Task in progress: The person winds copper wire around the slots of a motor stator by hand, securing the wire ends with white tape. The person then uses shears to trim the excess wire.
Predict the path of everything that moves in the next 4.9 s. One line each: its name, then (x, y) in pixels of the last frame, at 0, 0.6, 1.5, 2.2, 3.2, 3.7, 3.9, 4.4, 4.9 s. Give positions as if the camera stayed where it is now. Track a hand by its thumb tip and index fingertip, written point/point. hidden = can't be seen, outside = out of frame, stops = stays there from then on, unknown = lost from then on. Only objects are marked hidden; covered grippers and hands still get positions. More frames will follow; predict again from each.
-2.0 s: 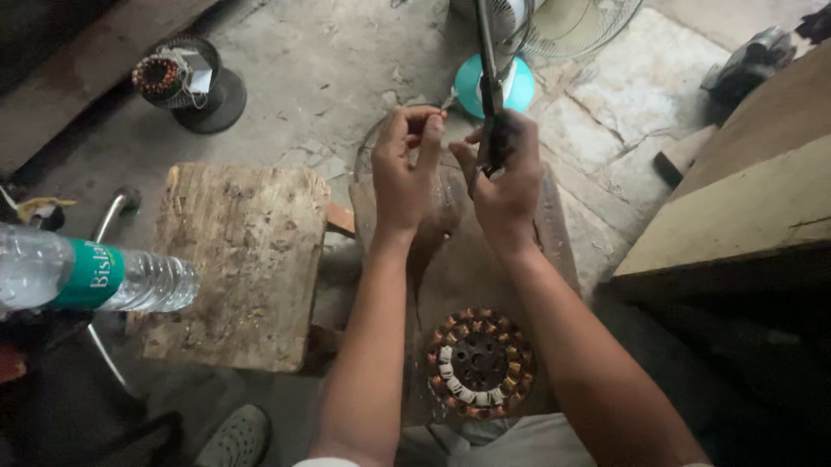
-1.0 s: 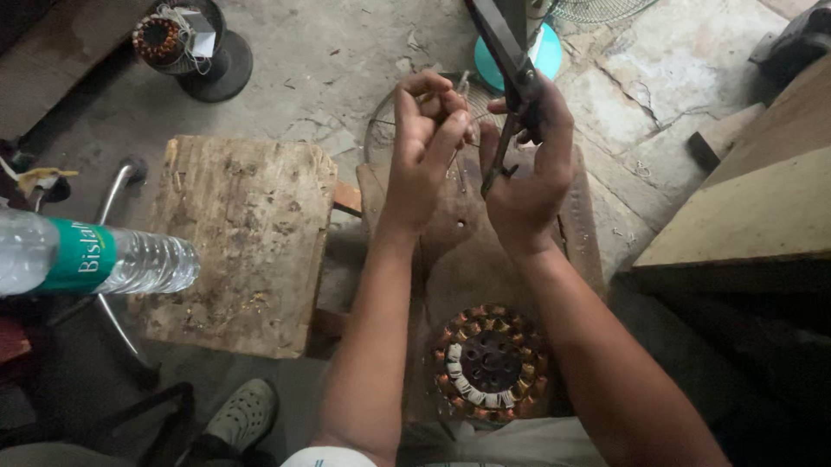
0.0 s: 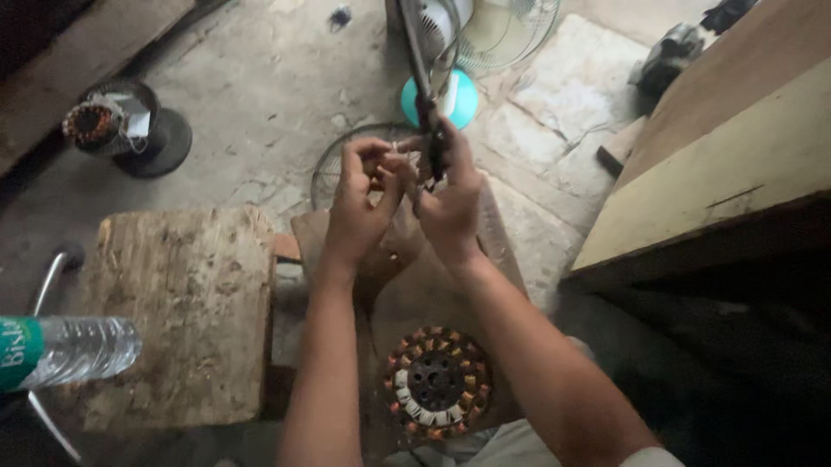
large black metal shears: (426, 104) (427, 113) (414, 120) (416, 119) (401, 123) (397, 122) (394, 124) (396, 121) (400, 122)
left hand: (399, 171)/(384, 147) (400, 168)/(399, 161) (391, 167)/(387, 160) (390, 163)/(386, 160) (387, 165)/(384, 153) (386, 162)/(380, 156) (386, 159)/(379, 154) (372, 153)/(368, 151) (372, 152)/(367, 152)
right hand: (396, 160)/(432, 118) (401, 157)/(435, 124) (396, 166)/(421, 127) (393, 167)/(420, 124) (392, 165)/(419, 125) stops

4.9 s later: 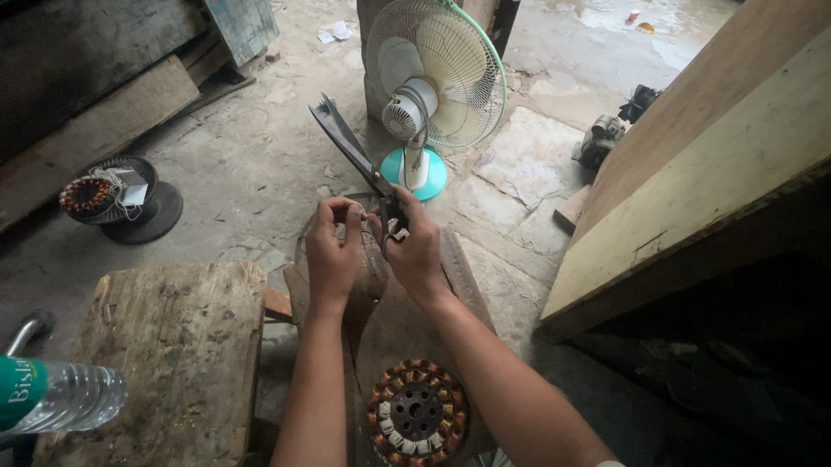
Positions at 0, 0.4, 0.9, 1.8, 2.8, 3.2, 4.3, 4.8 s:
large black metal shears: (379, 182) (376, 180) (377, 181) (400, 174) outside outside outside outside
short white-sleeved wire piece: (365, 214) (362, 214) (362, 213) (360, 216) outside outside outside outside
left hand: (356, 207)/(352, 207) (355, 206)/(351, 207) (354, 208)/(352, 209) (353, 206)/(350, 207) outside outside outside outside
right hand: (370, 218)/(390, 186) (370, 218)/(391, 184) (369, 220)/(390, 186) (368, 224)/(402, 180) outside outside outside outside

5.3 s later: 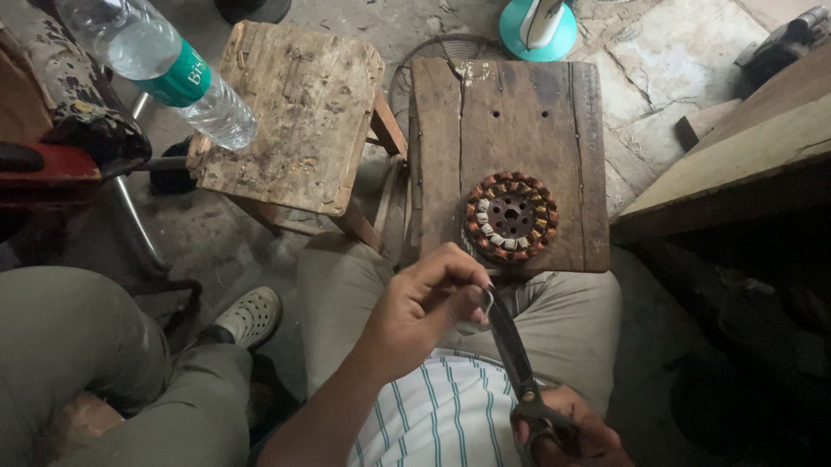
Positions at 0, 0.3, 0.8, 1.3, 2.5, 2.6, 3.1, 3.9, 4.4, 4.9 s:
large black metal shears: (527, 392) (527, 389) (527, 387) (536, 373) (560, 354) (561, 343) (558, 342) (547, 336) (548, 337) (547, 325)
short white-sleeved wire piece: (490, 298) (491, 298) (500, 292) (503, 284) (514, 282) (509, 276) (506, 283) (512, 281) (519, 289) (525, 292)
left hand: (478, 296)/(485, 292) (484, 293)/(490, 292) (486, 286)/(496, 288) (490, 284)/(502, 286) (487, 286)/(500, 289) (485, 287)/(499, 288) (488, 292)/(499, 287) (493, 279)/(496, 277) (501, 287)/(503, 279) (507, 296)/(510, 286)
right hand: (608, 418)/(536, 426) (606, 414)/(537, 423) (610, 414)/(546, 422) (608, 409)/(549, 419) (525, 403)/(568, 357) (525, 392)/(574, 351) (524, 395)/(575, 342) (523, 391)/(567, 338) (520, 393)/(561, 335) (514, 381)/(560, 331)

